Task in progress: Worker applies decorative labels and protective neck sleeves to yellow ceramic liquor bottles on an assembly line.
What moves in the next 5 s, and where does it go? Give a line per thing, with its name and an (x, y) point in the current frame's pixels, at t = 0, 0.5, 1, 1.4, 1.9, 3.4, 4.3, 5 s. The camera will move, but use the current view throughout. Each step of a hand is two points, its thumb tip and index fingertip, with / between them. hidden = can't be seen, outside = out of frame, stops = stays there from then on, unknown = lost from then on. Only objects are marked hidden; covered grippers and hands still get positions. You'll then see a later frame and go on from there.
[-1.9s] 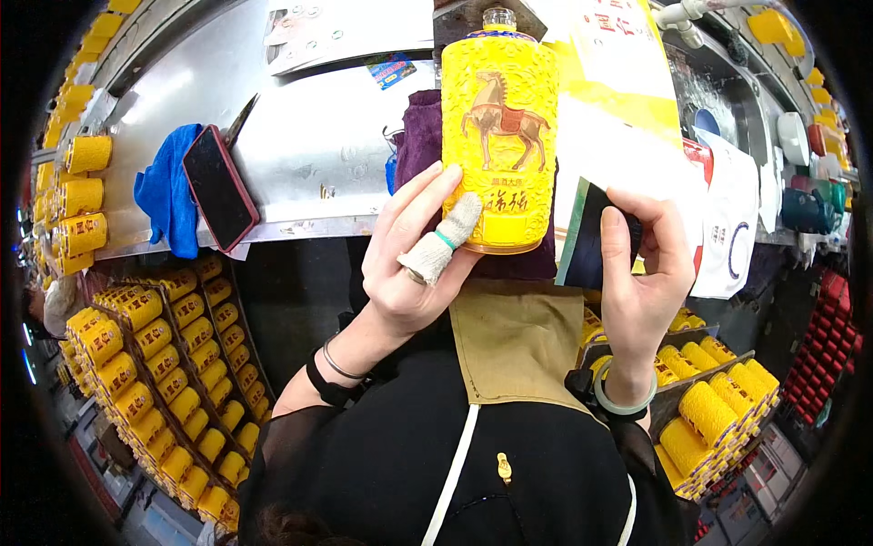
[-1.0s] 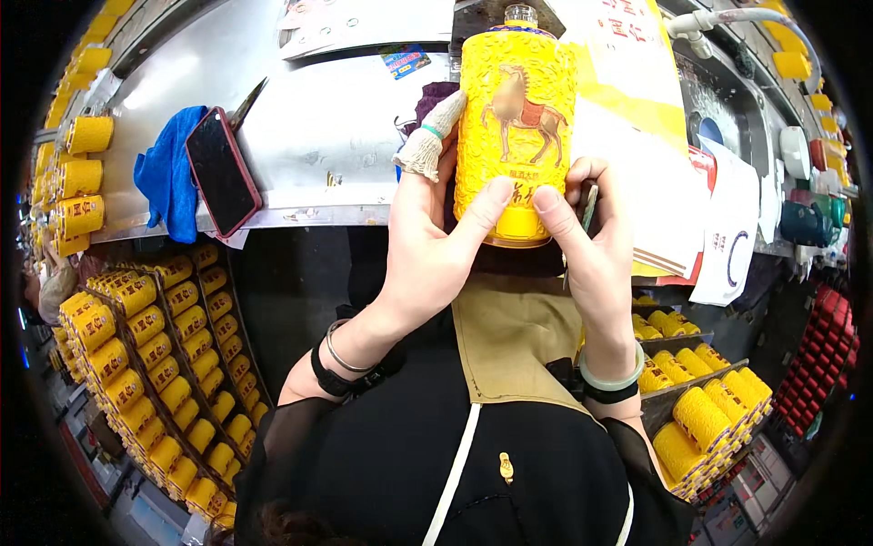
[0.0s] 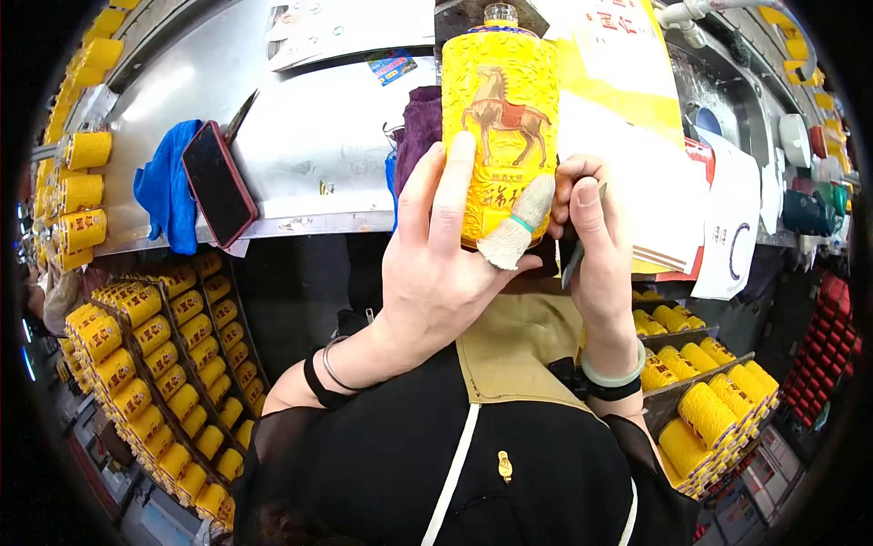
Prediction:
black squeegee with green edge: (573, 257) (559, 231) (520, 235) (585, 229) (577, 163) (510, 179) (601, 112) (616, 179)
left hand: (521, 257)/(533, 186) (482, 226)/(481, 175) (469, 225)/(468, 174) (513, 246)/(463, 160) (490, 228)/(505, 168) (517, 234)/(446, 125) (493, 237)/(460, 123) (485, 226)/(473, 148)
right hand: (573, 179)/(556, 176) (563, 205)/(580, 186) (513, 219)/(535, 197) (595, 205)/(607, 191) (582, 154)/(607, 110) (542, 202)/(507, 181) (596, 93)/(607, 71) (628, 164)/(635, 139)

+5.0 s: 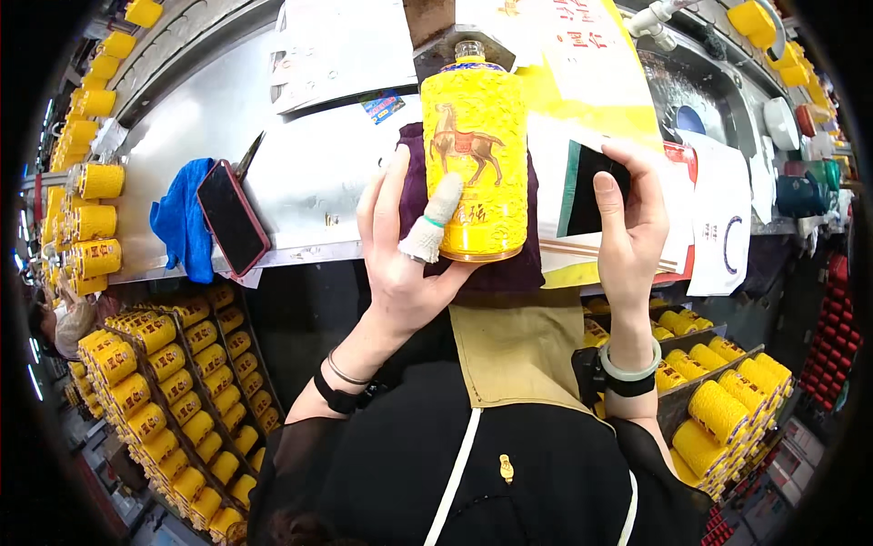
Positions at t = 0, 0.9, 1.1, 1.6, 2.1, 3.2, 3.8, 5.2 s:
yellow bottle with horse decal: (475, 160) (473, 159) (475, 159) (480, 156) (479, 159) (480, 156) (523, 237) outside
black squeegee with green edge: (589, 190) (595, 131) (494, 159) hidden hidden (655, 200) (650, 148) hidden
left hand: (474, 245)/(455, 176) (467, 242)/(420, 174) (465, 245)/(422, 174) (453, 247)/(428, 173) (451, 248)/(424, 174) (457, 152)/(414, 114) (512, 298)/(455, 136) (710, 307)/(746, 234)
right hand: (599, 174)/(604, 150) (593, 142)/(610, 100) (531, 205)/(502, 180) (505, 234)/(472, 223) (514, 229)/(499, 207) (685, 201)/(663, 148) (584, 147)/(595, 118) outside

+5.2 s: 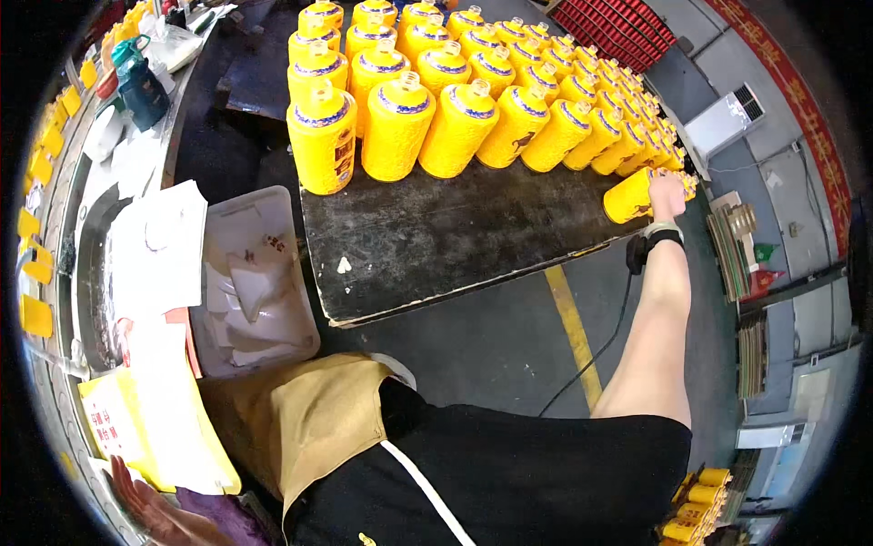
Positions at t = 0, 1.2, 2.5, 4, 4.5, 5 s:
black squeegee with green edge: hidden hidden (160, 501) (180, 420) (207, 425) (130, 399)
right hand: (653, 171)/(660, 174) (91, 347)/(86, 348) (193, 522)/(160, 517) (184, 439)/(183, 430) (216, 440)/(200, 424) (133, 411)/(127, 407)

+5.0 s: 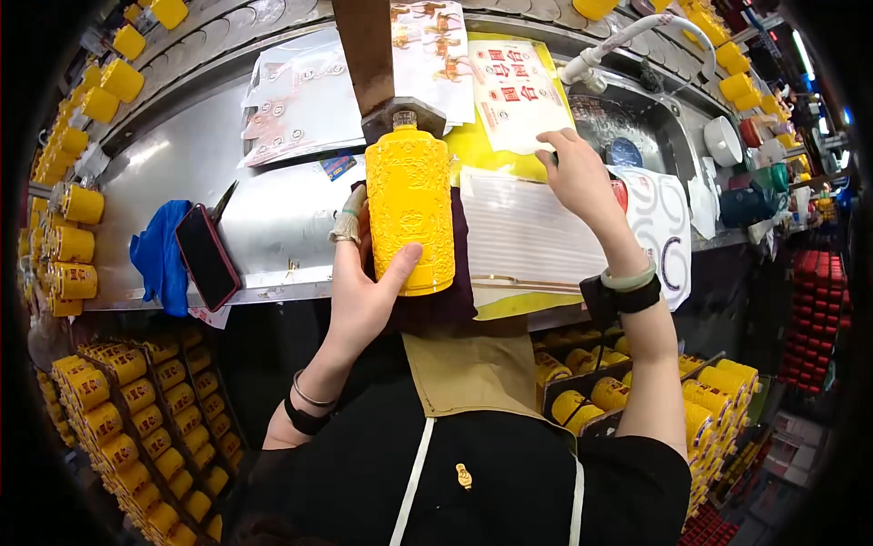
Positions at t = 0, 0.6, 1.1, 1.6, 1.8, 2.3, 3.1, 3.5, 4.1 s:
black squeegee with green edge: (554, 158) hidden hidden (528, 271) (535, 272) (571, 244) (631, 190) (590, 257) hidden
plain yellow embossed bottle: (409, 209) (410, 209) (409, 209) (410, 208) (410, 210) (411, 211) (418, 209) (405, 207) (423, 196)
thin gold decal strip: (532, 283) (532, 283) (532, 283) (496, 281) (495, 283) (600, 139) (566, 183) (524, 229) (503, 219)
red Chinese character decal: (516, 93) (521, 108) (544, 124) stops
left hand: (414, 246)/(370, 191) (417, 248)/(367, 194) (411, 246)/(367, 191) (418, 254)/(368, 191) (433, 295)/(364, 202) (429, 284)/(380, 214) (426, 288)/(374, 207) (439, 271)/(379, 200) (462, 258)/(417, 221)
right hand: (541, 155)/(542, 142) (553, 146)/(538, 123) (600, 133)/(594, 133) (509, 276)/(527, 269) (516, 278)/(528, 273) (611, 143)/(618, 147) (590, 184)/(588, 190) (558, 221)/(557, 227) (539, 198)/(546, 207)

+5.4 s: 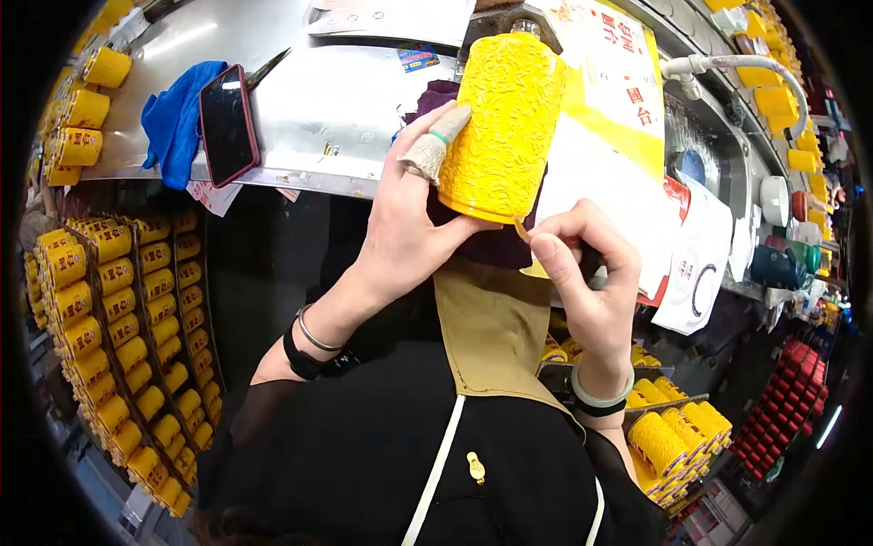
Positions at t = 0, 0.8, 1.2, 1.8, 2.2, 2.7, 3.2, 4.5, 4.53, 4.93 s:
black squeegee with green edge: (588, 259) (573, 252) (571, 252) (568, 251) (568, 250) (578, 253) (590, 249) stops
thin gold decal strip: (522, 229) (499, 220) (498, 220) (497, 220) (500, 220) (503, 222) (502, 220) (516, 220) (515, 220) (509, 221)
left hand: (493, 221)/(461, 114) (476, 216)/(450, 124) (475, 213)/(451, 124) (467, 238)/(466, 195) (472, 233)/(482, 210) (462, 218)/(475, 210) (456, 212)/(464, 206) (480, 219)/(495, 212) (481, 220)/(497, 212) (473, 219)/(487, 208)
right hand: (534, 241)/(539, 241) (515, 227)/(525, 232) (514, 227)/(526, 235) (514, 227)/(524, 235) (514, 227)/(526, 232) (524, 231)/(533, 231) (540, 226)/(545, 228) stops

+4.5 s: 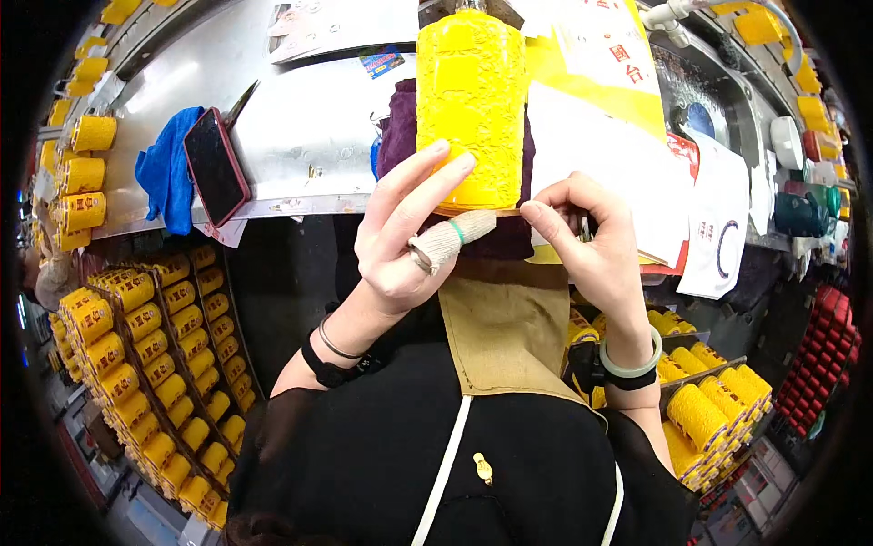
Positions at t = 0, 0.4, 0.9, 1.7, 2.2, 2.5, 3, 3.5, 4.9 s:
black squeegee with green edge: (584, 227) (586, 226) (580, 225) (579, 227) (578, 227) (575, 228) (571, 229) (574, 226) (559, 217)
thin gold decal strip: (505, 212) (499, 213) (490, 214) (503, 213) (503, 212) (482, 215) (483, 214) (493, 213) (493, 212)
left hand: (469, 217)/(481, 208) (461, 217)/(470, 205) (455, 214)/(458, 201) (473, 217)/(478, 201) (472, 214)/(479, 201) (453, 213)/(440, 183) (457, 216)/(455, 197) (464, 214)/(468, 198) (460, 214)/(476, 199)
right hand: (527, 213)/(535, 214) (528, 214)/(538, 216) (524, 215)/(534, 217) (522, 212)/(531, 218) (521, 211)/(531, 217) (519, 213)/(528, 218) (511, 215)/(526, 216) (516, 211)/(533, 212) (500, 208)/(516, 209)

